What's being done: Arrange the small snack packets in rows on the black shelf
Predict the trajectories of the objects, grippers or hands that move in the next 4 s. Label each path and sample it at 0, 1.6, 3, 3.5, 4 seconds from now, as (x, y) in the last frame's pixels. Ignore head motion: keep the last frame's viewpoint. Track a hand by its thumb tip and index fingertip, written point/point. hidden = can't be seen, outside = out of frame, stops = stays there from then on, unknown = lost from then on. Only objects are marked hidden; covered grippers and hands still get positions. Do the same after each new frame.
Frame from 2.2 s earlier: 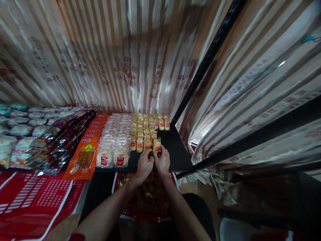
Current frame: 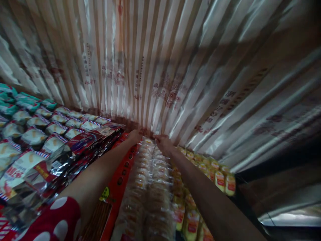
left hand: (141, 136)/(143, 135) (142, 141)/(144, 140) (141, 142)/(142, 141) (140, 148)/(141, 149) (139, 147)/(141, 147)
right hand: (155, 139)/(151, 138) (152, 143)/(151, 143) (156, 146)/(153, 146) (151, 153)/(150, 153) (154, 151)/(151, 151)

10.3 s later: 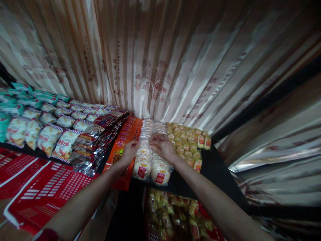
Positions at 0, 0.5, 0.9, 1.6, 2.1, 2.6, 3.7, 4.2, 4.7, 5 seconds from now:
left hand: (140, 145)/(140, 146) (138, 151)/(137, 151) (138, 150)/(138, 152) (138, 150)/(137, 153) (138, 156)/(136, 157) (138, 158)/(136, 160) (139, 166)/(137, 160) (148, 134)/(150, 134) (158, 121)/(159, 122) (157, 121)/(157, 122)
right hand: (151, 147)/(150, 146) (150, 148)/(150, 149) (150, 150)/(150, 148) (147, 151)/(147, 151) (146, 152)/(148, 152) (146, 152)/(149, 152) (146, 153)/(148, 152) (170, 128)/(166, 129) (165, 122)/(163, 122) (164, 122)/(164, 123)

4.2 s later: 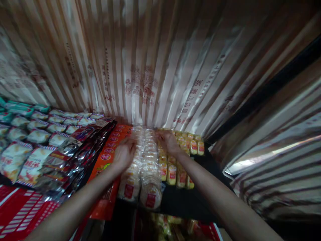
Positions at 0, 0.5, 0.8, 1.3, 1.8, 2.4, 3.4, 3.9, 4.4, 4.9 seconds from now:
left hand: (134, 145)/(136, 144) (148, 127)/(149, 128) (147, 127)/(148, 128) (148, 127)/(149, 127) (148, 128)/(148, 129) (148, 128)/(148, 130) (148, 131)/(148, 133) (149, 134)/(147, 136) (148, 134)/(147, 136) (148, 137)/(147, 139)
right hand: (159, 136)/(155, 136) (154, 128)/(153, 128) (154, 128)/(154, 129) (156, 130)/(154, 130) (156, 129)/(155, 130) (154, 135)/(153, 135) (155, 138)/(153, 139) (156, 134)/(155, 135) (154, 141)/(152, 142) (154, 138)/(154, 139)

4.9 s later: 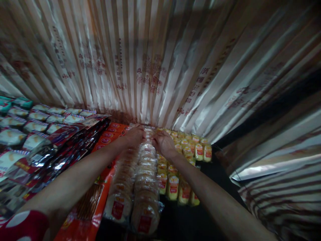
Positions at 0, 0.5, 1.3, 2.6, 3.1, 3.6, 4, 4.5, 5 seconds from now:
left hand: (146, 139)/(144, 140) (145, 139)/(143, 140) (145, 143)/(143, 145) (145, 148)/(144, 150) (146, 153)/(143, 154) (144, 154)/(143, 155) (143, 155)/(143, 155) (144, 170)/(144, 171) (145, 171)/(146, 172)
right hand: (152, 140)/(152, 141) (151, 149)/(151, 149) (154, 147)/(152, 148) (151, 159)/(149, 162) (154, 154)/(152, 155) (152, 167)/(149, 167) (153, 163)/(151, 163) (154, 165)/(152, 163) (152, 170)/(150, 170)

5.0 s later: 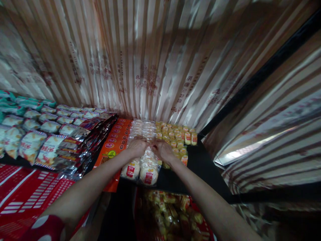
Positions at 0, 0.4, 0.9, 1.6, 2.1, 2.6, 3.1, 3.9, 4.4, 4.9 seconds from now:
left hand: (148, 147)/(149, 149) (145, 145)/(145, 147) (145, 145)/(145, 146) (148, 153)/(148, 156) (146, 155)/(148, 158) (146, 152)/(146, 154) (145, 151)/(145, 153) (150, 181)/(151, 168) (150, 181)/(149, 168) (148, 180)/(147, 166)
right hand: (153, 147)/(151, 148) (154, 146)/(152, 144) (153, 154)/(153, 154) (154, 152)/(153, 151) (156, 160)/(156, 160) (158, 157)/(156, 157) (155, 168)/(157, 170) (158, 167)/(158, 163) (155, 174)/(157, 163) (153, 175)/(156, 164)

